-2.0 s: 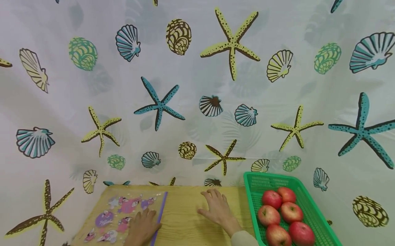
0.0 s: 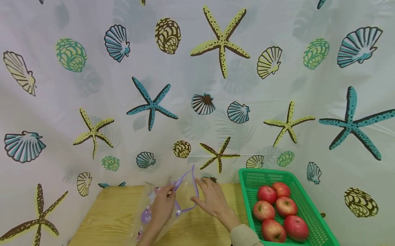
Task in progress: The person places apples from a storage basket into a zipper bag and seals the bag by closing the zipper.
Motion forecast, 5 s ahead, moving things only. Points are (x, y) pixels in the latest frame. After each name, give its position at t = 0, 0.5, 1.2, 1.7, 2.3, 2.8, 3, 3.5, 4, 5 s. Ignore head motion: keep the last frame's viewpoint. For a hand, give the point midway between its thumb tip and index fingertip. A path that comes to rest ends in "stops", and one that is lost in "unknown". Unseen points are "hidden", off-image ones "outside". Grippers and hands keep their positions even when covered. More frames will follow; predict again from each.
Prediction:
clear zipper bag with purple trim: (162, 210) (172, 210) (172, 212) (173, 212) (175, 215) (177, 218) (174, 218) stops
right hand: (194, 184) (200, 182) (203, 185) (202, 186) (230, 190) (249, 196) (254, 198) (258, 209) (264, 221) (262, 222)

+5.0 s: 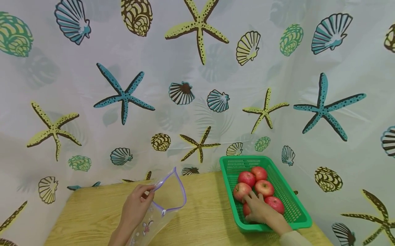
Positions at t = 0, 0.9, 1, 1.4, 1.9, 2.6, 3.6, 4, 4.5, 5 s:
clear zipper bag with purple trim: (154, 217) (157, 218) (157, 218) (159, 220) (161, 220) (164, 221) (167, 221) (167, 220) (167, 219) (168, 216)
red apple: (252, 210) (253, 199) (253, 197) (250, 191) (241, 187) (227, 184) (203, 185) (196, 187) (192, 187) (190, 189)
left hand: (159, 187) (162, 187) (162, 187) (164, 188) (166, 188) (169, 189) (171, 189) (172, 189) (173, 188) (171, 184)
right hand: (244, 207) (244, 197) (244, 194) (240, 189) (232, 185) (220, 183) (197, 185) (191, 187) (188, 187) (186, 182)

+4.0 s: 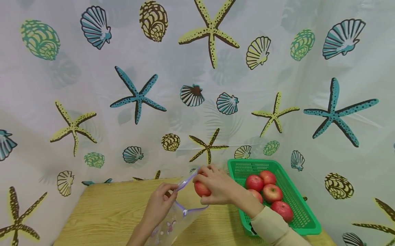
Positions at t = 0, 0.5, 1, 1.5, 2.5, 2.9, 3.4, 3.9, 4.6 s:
clear zipper bag with purple trim: (175, 217) (175, 216) (177, 213) (162, 211) (168, 209) (167, 209) (164, 212) (168, 212) (168, 211)
red apple: (204, 187) (200, 187) (198, 188) (152, 225) (169, 221) stops
left hand: (181, 187) (181, 186) (180, 182) (167, 172) (167, 174) (165, 175) (165, 176) stops
right hand: (199, 186) (196, 186) (195, 181) (206, 172) (215, 178) (225, 179) (236, 180) (247, 184) (256, 191)

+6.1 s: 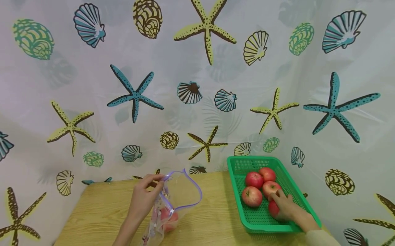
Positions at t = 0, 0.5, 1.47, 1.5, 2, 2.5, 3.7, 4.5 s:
red apple: (278, 208) (278, 208) (272, 197) (271, 196) (261, 189) (251, 180) (208, 173) (184, 186)
right hand: (270, 203) (271, 205) (265, 196) (265, 195) (257, 188) (244, 182) (206, 175) (183, 186)

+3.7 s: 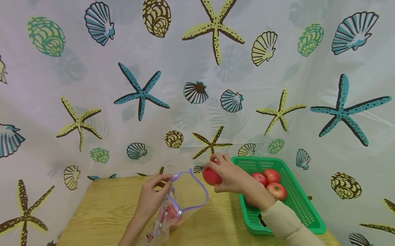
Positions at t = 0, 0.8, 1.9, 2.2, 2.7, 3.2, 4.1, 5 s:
red apple: (213, 174) (189, 185) (179, 216) stops
left hand: (175, 178) (174, 176) (168, 175) (167, 175) (168, 175) stops
right hand: (211, 175) (187, 185) (205, 182) (211, 180) (223, 178) (236, 178) (246, 185) unknown

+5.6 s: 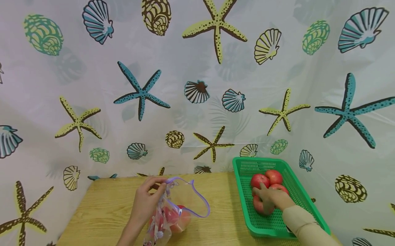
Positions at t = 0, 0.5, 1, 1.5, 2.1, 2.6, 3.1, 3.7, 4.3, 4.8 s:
red apple: (263, 204) (264, 205) (267, 205) (264, 200) (258, 194) (253, 189) (241, 185) (225, 183) (207, 186) (195, 191)
right hand: (259, 196) (260, 198) (263, 198) (259, 194) (252, 191) (247, 185) (237, 181) (224, 179) (209, 182) (198, 186)

